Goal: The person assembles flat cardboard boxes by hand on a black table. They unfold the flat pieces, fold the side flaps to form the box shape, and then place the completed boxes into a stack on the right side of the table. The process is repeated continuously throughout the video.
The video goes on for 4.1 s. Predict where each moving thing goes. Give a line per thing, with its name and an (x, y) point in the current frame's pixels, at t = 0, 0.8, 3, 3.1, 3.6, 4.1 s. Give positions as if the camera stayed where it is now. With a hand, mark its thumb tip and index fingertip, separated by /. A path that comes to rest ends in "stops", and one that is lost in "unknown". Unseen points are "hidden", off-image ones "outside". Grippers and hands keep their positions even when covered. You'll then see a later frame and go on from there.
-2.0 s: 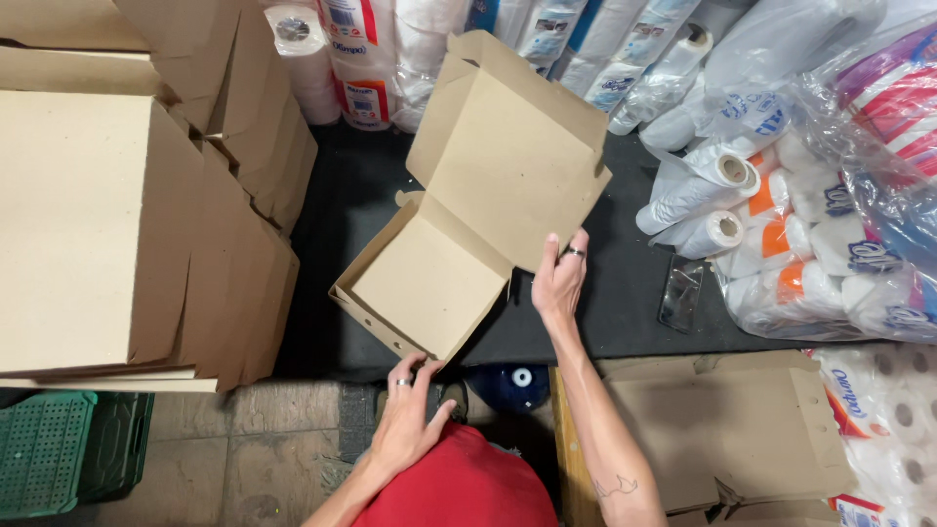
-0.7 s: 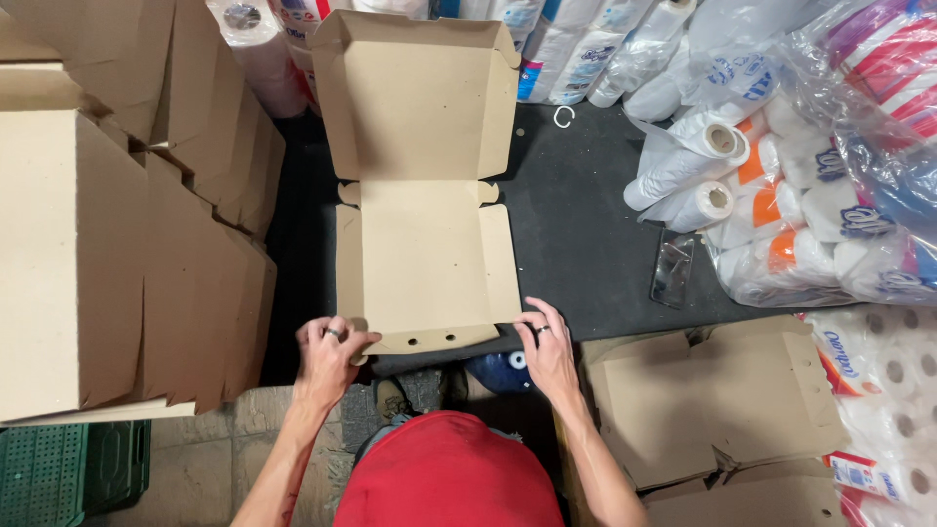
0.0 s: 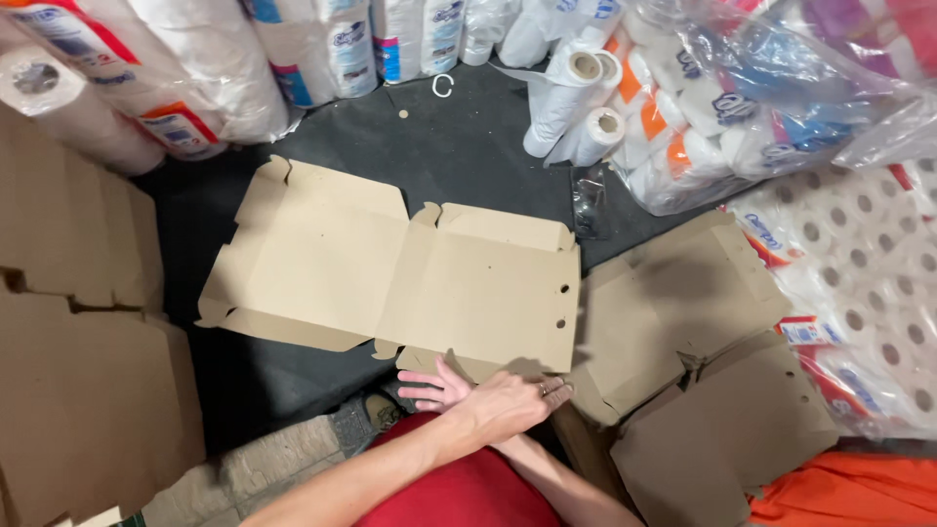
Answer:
brown cardboard clamshell box: (403, 275) (694, 313) (644, 321) stops
brown cardboard clamshell box: hidden hidden hidden (27, 427) (365, 277) (368, 294)
left hand: (527, 396)/(564, 386) (490, 412)/(500, 404) unknown
right hand: (442, 360)/(405, 380) (726, 386)/(719, 392) (370, 403)/(367, 408) (345, 427)/(342, 422) (392, 378)/(383, 364) (435, 346)/(428, 324)

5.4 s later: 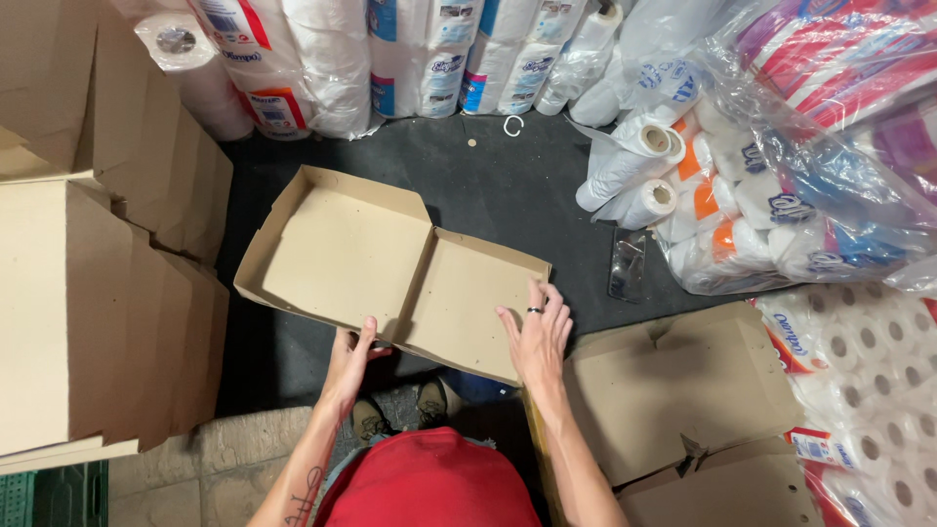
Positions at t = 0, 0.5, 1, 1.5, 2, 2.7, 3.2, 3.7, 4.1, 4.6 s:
brown cardboard clamshell box: (414, 278) (413, 284) (415, 281) (421, 278) (471, 266) (472, 273) (472, 272) (446, 276) (451, 249) (378, 260)
left hand: (375, 325)/(369, 326) (414, 377)/(412, 337) (409, 367)/(423, 343) (381, 361)/(379, 342) (350, 373)/(342, 339) (347, 350)/(352, 344) (327, 351)/(332, 346) (321, 341)/(360, 317) (415, 345)/(408, 326) (442, 341)/(432, 338)
right hand: (491, 319)/(523, 294) (436, 350)/(447, 354) (430, 340)/(442, 345) (492, 344)/(464, 332) (441, 340)/(439, 341) (372, 336)/(384, 339) (409, 352)/(391, 346) (484, 360)/(481, 366) (518, 312)/(510, 310) (495, 348)/(500, 347)

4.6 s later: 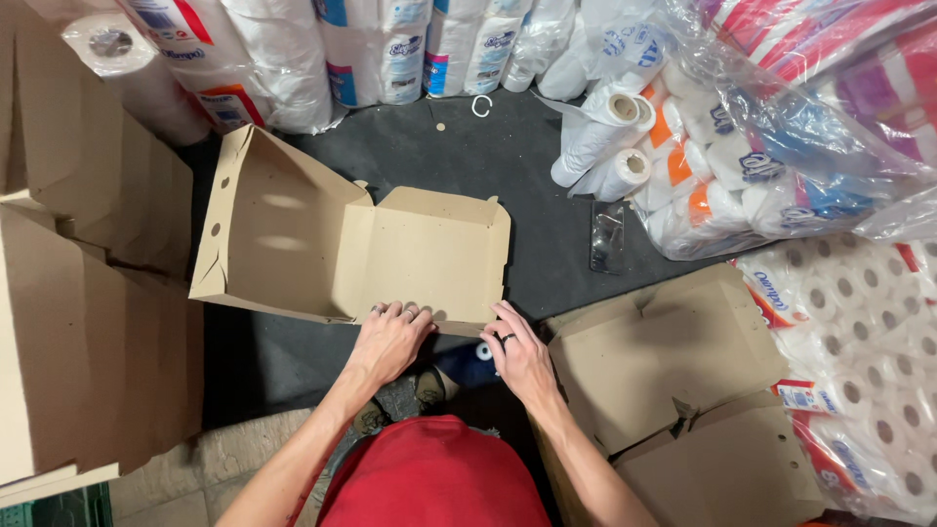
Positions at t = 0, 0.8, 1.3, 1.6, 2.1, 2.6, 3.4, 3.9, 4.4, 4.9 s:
brown cardboard clamshell box: (356, 256) (366, 267) (356, 269) (353, 269) (349, 276) (362, 248) (342, 215) (353, 201) (387, 222) (446, 268)
left hand: (430, 331)/(420, 329) (353, 343)/(352, 336) (340, 342)/(331, 344) (340, 341)/(336, 344) (261, 367)/(255, 350) (383, 398)/(374, 388) (341, 358)/(324, 352) (326, 356)/(325, 339) (397, 389)/(405, 382) (517, 432)/(571, 419)
right hand: (483, 334)/(488, 332) (542, 318)/(540, 311) (361, 334)/(369, 330) (358, 339)/(365, 336) (466, 329)/(459, 347) (489, 242)/(502, 227) (404, 362)/(405, 360) (420, 347)/(415, 345) (478, 371)/(487, 368) (478, 378)/(427, 390)

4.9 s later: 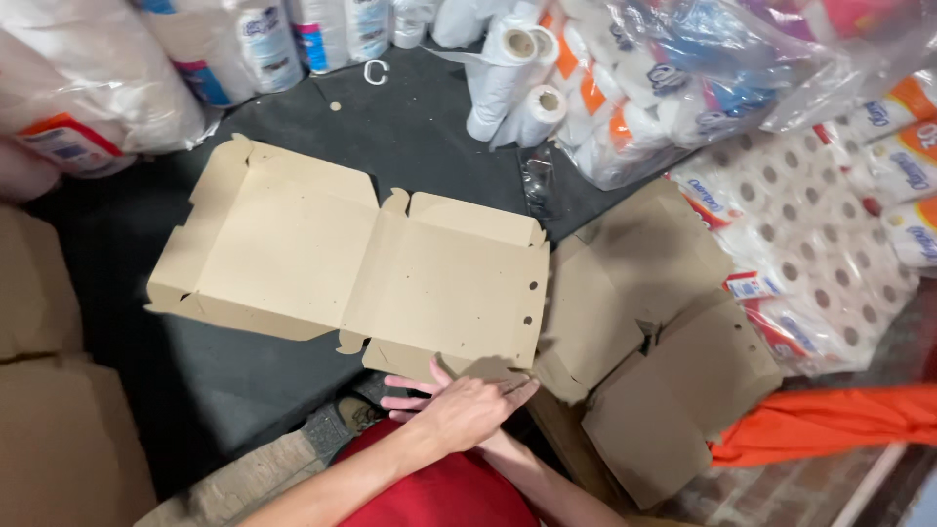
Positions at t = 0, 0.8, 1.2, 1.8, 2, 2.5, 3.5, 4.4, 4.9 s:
brown cardboard clamshell box: (363, 266) (608, 290) (612, 286) (613, 294) stops
brown cardboard clamshell box: (51, 446) (51, 446) (51, 446) (51, 446) (51, 446) (51, 446) (308, 295) (318, 262) (323, 266)
left hand: (488, 403)/(536, 376) (460, 401)/(468, 388) (436, 399)/(442, 385) (222, 459)/(211, 469) outside outside (320, 395)/(330, 398) (262, 327)/(216, 305) (281, 326)/(302, 325)
right hand: (440, 359)/(392, 384) (612, 363)/(635, 366) (603, 372)/(620, 366) (491, 337)/(487, 336) (430, 362)/(428, 366) (379, 400)/(376, 405) (375, 362)/(362, 357) (454, 290)/(466, 283) (422, 310)/(433, 275)

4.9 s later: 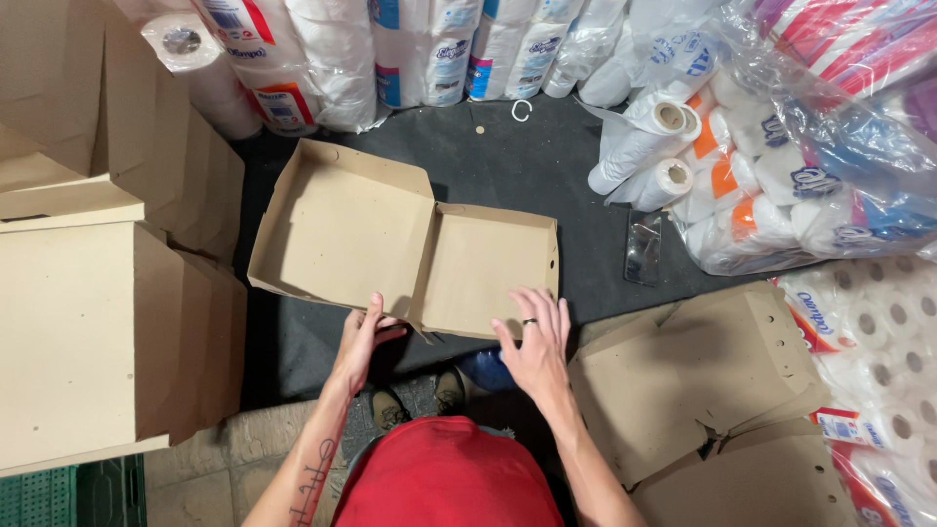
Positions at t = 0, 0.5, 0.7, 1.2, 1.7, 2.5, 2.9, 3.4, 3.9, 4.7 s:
brown cardboard clamshell box: (422, 261) (430, 262) (429, 264) (449, 262) (474, 250) (464, 258) (449, 255) (454, 232) (428, 238) (452, 259)
left hand: (375, 299)/(387, 305) (392, 352)/(397, 355) (350, 368)/(327, 351) (332, 363)/(312, 338) (378, 359)/(370, 326) (333, 341)/(349, 330) (357, 325)/(377, 315) (456, 325)/(446, 315) (466, 324)/(461, 320) (399, 325)/(392, 325)
right hand: (499, 326)/(518, 298) (467, 336)/(458, 324) (427, 340)/(416, 324) (383, 335)/(387, 340) (390, 328)/(406, 336) (426, 346)/(423, 358) (517, 327)/(513, 337) (483, 360)/(495, 348) (518, 343)/(519, 339) (513, 313)/(519, 310)

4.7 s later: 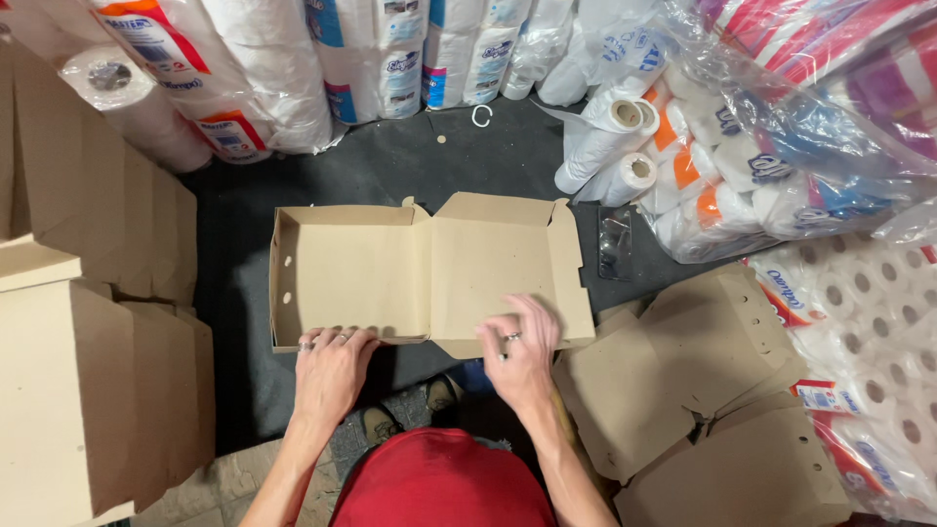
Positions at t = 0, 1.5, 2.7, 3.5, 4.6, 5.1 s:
brown cardboard clamshell box: (425, 275) (414, 275) (341, 203) (346, 221) (657, 395) (670, 366)
left hand: (376, 350)/(370, 350) (327, 414)/(294, 380) (336, 370)/(322, 340) (359, 387)/(366, 371) (557, 519)/(563, 512) (538, 486)/(544, 478)
right hand: (490, 328)/(497, 324) (517, 298)/(529, 293) (431, 334)/(429, 324) (482, 350)/(484, 352) (767, 479)/(762, 493) (657, 447)/(671, 440)

